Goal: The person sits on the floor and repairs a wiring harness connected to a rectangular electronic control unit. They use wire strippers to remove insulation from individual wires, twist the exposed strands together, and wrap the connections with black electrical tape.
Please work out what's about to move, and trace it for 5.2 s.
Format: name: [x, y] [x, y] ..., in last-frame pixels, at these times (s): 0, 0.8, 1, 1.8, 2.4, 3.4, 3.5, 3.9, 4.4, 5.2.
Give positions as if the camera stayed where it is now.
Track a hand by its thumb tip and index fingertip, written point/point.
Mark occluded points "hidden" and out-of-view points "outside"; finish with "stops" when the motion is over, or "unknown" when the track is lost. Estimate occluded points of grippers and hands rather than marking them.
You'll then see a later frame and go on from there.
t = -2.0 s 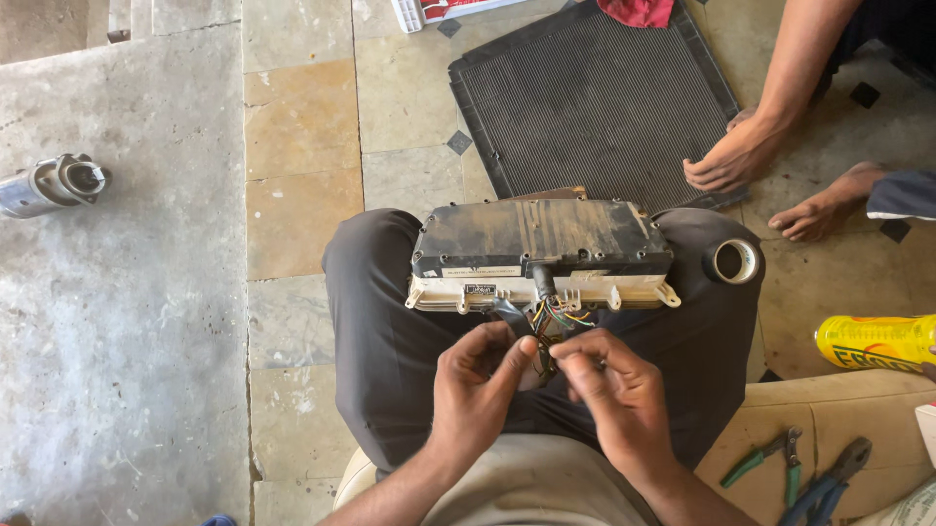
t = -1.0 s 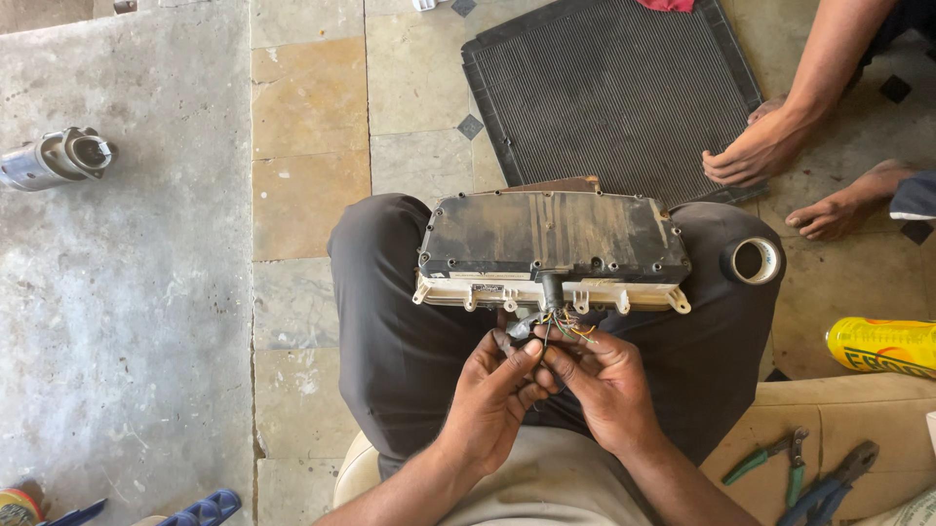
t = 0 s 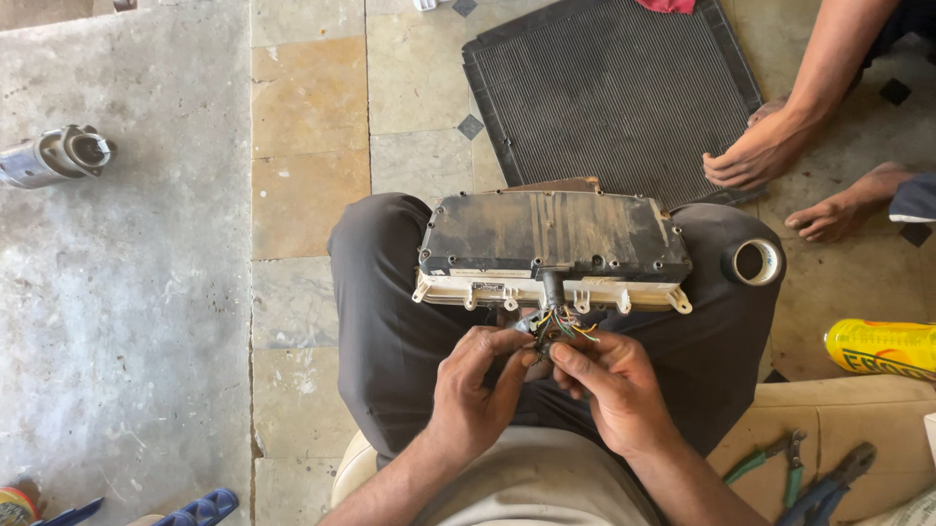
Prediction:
left hand: [528, 357]/[525, 342] [534, 347]/[538, 337] [531, 334]/[540, 342] [543, 359]/[527, 353] [539, 343]/[536, 330] [539, 355]/[541, 339] [542, 361]/[543, 341] [549, 347]/[546, 342] [539, 345]/[546, 355] [537, 374]/[533, 353]
right hand: [565, 354]/[554, 350] [576, 361]/[556, 340] [563, 360]/[554, 333] [564, 349]/[578, 334] [559, 347]/[561, 327] [565, 359]/[560, 345] [562, 365]/[558, 345] [588, 385]/[565, 338] [573, 361]/[554, 336] [566, 365]/[592, 353]

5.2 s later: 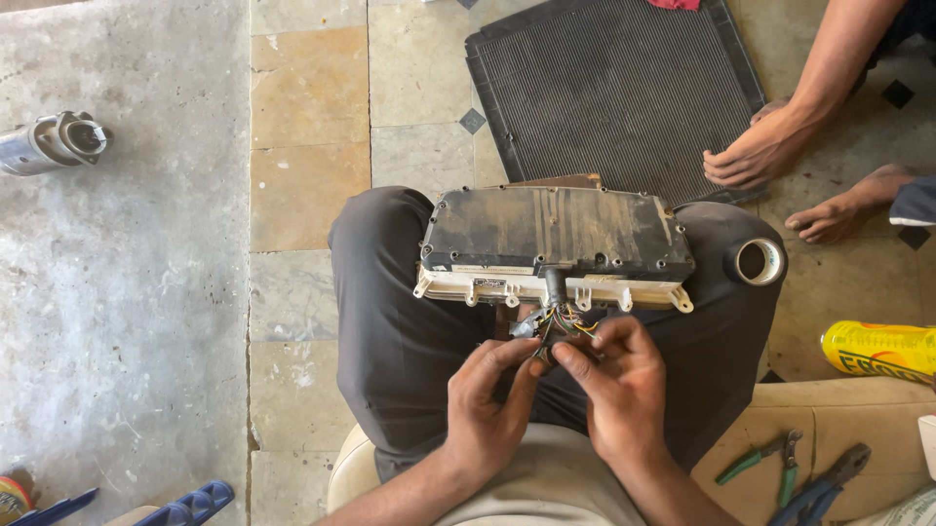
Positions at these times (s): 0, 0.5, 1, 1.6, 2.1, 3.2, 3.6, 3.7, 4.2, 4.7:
left hand: [537, 366]/[534, 345] [542, 349]/[532, 344] [541, 344]/[547, 355] [540, 380]/[530, 358] [532, 353]/[533, 360] [532, 360]/[533, 358] [552, 379]/[544, 365] [553, 369]/[543, 359] [534, 348]/[541, 356] [528, 358]/[538, 364]
right hand: [566, 358]/[593, 346] [544, 377]/[567, 374] [563, 364]/[554, 338] [549, 370]/[561, 365] [565, 359]/[554, 347] [560, 349]/[557, 332] [561, 349]/[556, 330] [561, 349]/[556, 329] [562, 345]/[551, 331] [601, 349]/[600, 324]

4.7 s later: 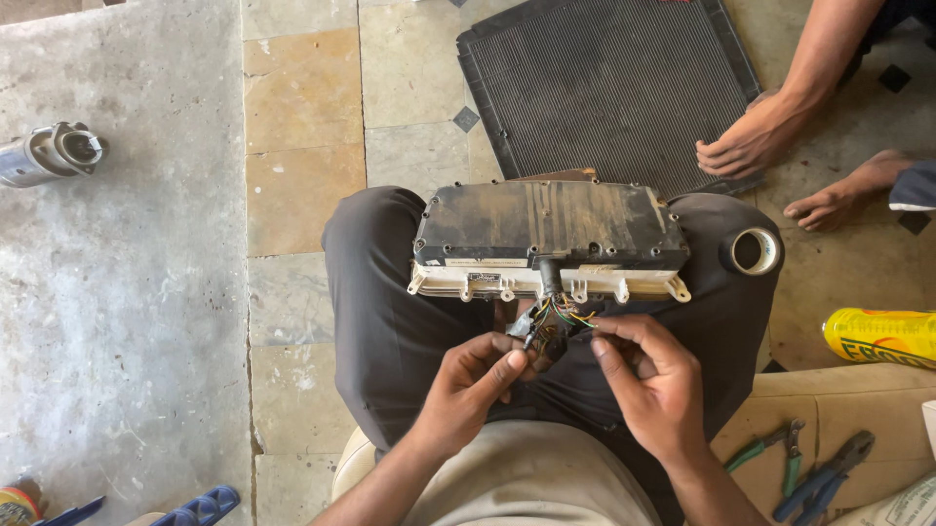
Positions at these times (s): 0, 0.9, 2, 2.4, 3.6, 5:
green-handled wire strippers: [778, 444] [778, 444] [778, 444] [778, 444] [778, 444] [810, 435]
left hand: [520, 358]/[531, 363] [535, 391]/[546, 384] [536, 412]/[532, 393] [531, 405]/[524, 389] [521, 404]/[505, 393] [514, 390]/[513, 383]
right hand: [594, 347]/[592, 322] [568, 382]/[565, 365] [546, 398]/[543, 388] [540, 388]/[533, 381] [542, 382]/[526, 367] [736, 457]/[778, 410]

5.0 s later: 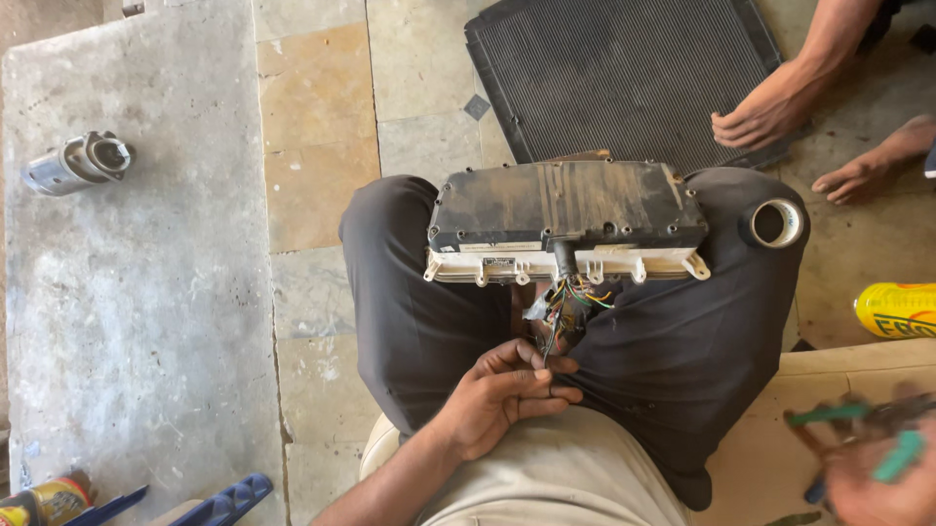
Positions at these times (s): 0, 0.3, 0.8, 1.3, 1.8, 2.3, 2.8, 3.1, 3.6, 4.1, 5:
multicolored wiring harness: [560, 316] [567, 320] [564, 317] [565, 317] [567, 316] [567, 320] [579, 314] stops
green-handled wire strippers: [856, 428] [661, 419] [605, 390] [601, 383] [598, 393] [622, 394] [651, 374] [662, 385] [629, 402] [633, 398] [733, 384]
left hand: [542, 377]/[541, 370] [540, 369]/[540, 369] [542, 368]/[542, 366] [542, 365]/[544, 364] [543, 369]/[546, 367] [538, 378]/[536, 366] [567, 421]/[581, 380] [595, 398]/[623, 375] [583, 381]/[586, 364] [595, 390]/[586, 361] [597, 383]/[568, 366]
right hand: [773, 452]/[819, 405] [679, 462]/[642, 388] [610, 418]/[573, 362] [609, 413]/[576, 358] [603, 419]/[577, 369] [621, 421]/[592, 358] [620, 388]/[631, 327] [634, 387]/[655, 334] [606, 401]/[621, 350] [608, 411]/[613, 356] [703, 415]/[714, 389]

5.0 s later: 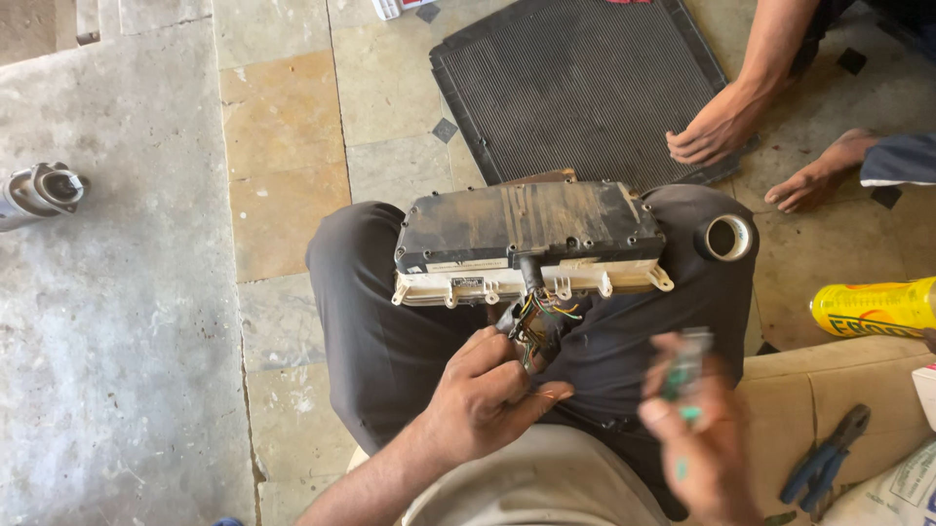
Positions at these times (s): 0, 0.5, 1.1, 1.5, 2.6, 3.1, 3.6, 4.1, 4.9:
multicolored wiring harness: [534, 324] [532, 325] [536, 328] [537, 331] [545, 330] [548, 343] [551, 349] [551, 347] [546, 340]
green-handled wire strippers: [683, 383] [795, 393] [788, 402] stops
left hand: [557, 394]/[528, 380] [520, 411]/[520, 394] [536, 400]/[541, 365] [540, 390]/[542, 368] [560, 398]/[558, 379] [573, 426]/[523, 356] [563, 408]/[533, 367] [545, 401]/[554, 381] [583, 418]/[541, 366]
right hand: [661, 413]/[669, 387] [771, 373]/[808, 381] [558, 359]/[559, 332] [572, 379]/[571, 368] [589, 400]/[589, 391] [596, 394]/[622, 371] [623, 396]/[631, 361] [627, 396]/[642, 367] [616, 381]/[632, 362]

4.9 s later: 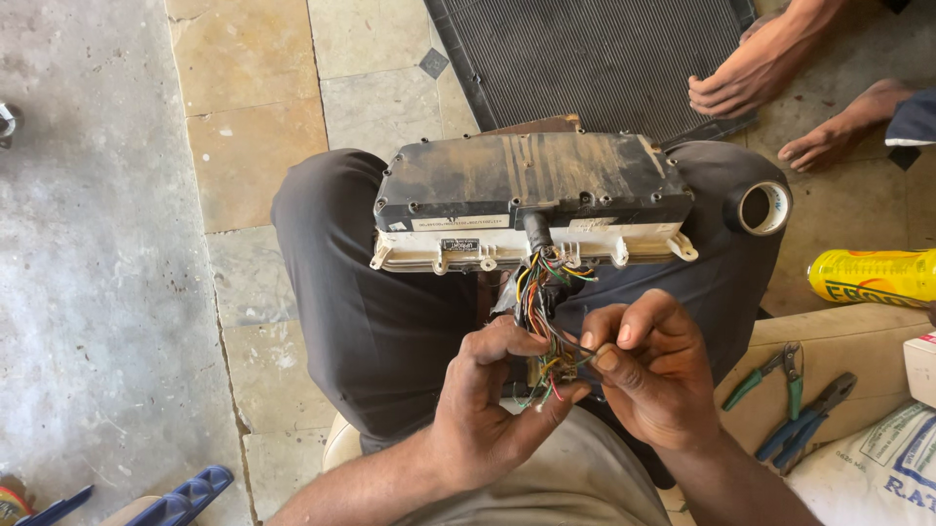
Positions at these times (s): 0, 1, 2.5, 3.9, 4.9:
left hand: [578, 397]/[537, 344] [560, 371]/[500, 301] [545, 360]/[506, 313] [536, 364]/[496, 324] [551, 375]/[509, 351]
right hand: [613, 357]/[632, 338] [613, 344]/[628, 331] [603, 365]/[638, 353] [585, 383]/[621, 367] [605, 390]/[642, 374]

